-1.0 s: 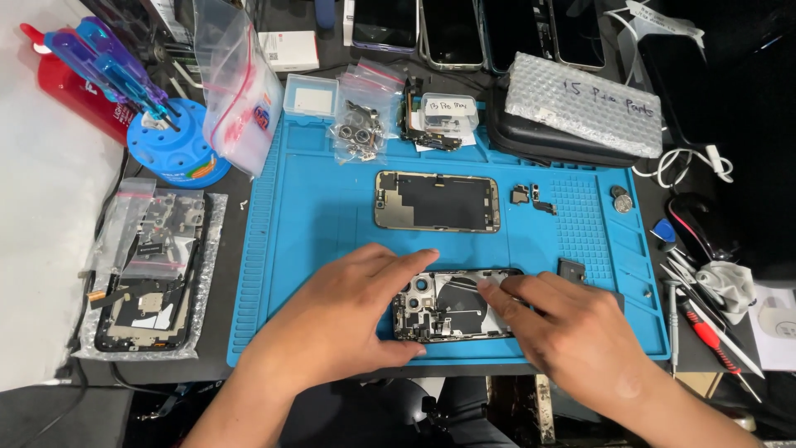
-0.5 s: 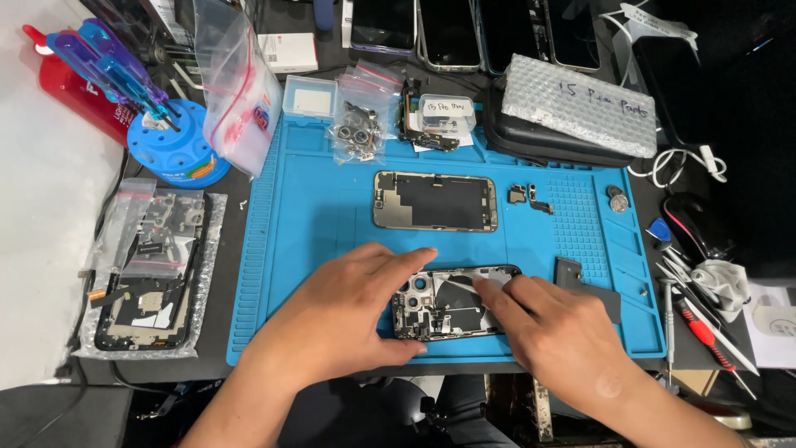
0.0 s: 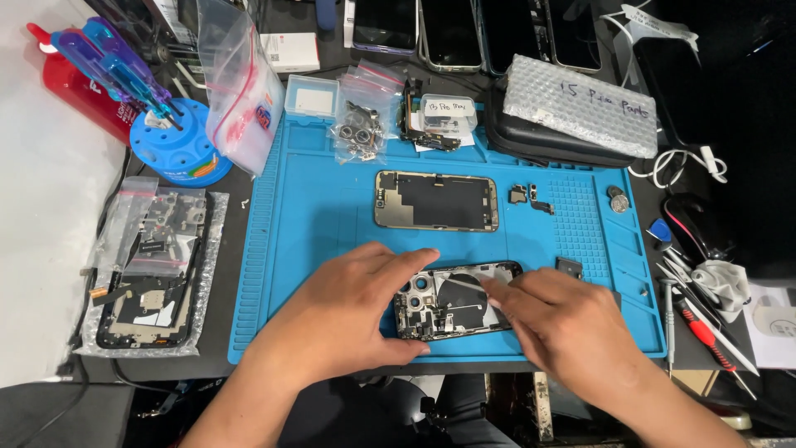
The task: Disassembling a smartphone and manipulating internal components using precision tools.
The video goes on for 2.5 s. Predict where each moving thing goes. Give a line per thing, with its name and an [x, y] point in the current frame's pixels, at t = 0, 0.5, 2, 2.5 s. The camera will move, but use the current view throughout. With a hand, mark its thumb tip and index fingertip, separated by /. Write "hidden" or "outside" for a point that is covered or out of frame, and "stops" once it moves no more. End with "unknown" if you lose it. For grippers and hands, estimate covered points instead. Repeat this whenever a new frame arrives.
left hand: [420, 353]/[434, 253] [423, 358]/[422, 221] [421, 354]/[424, 213] [423, 354]/[425, 214]

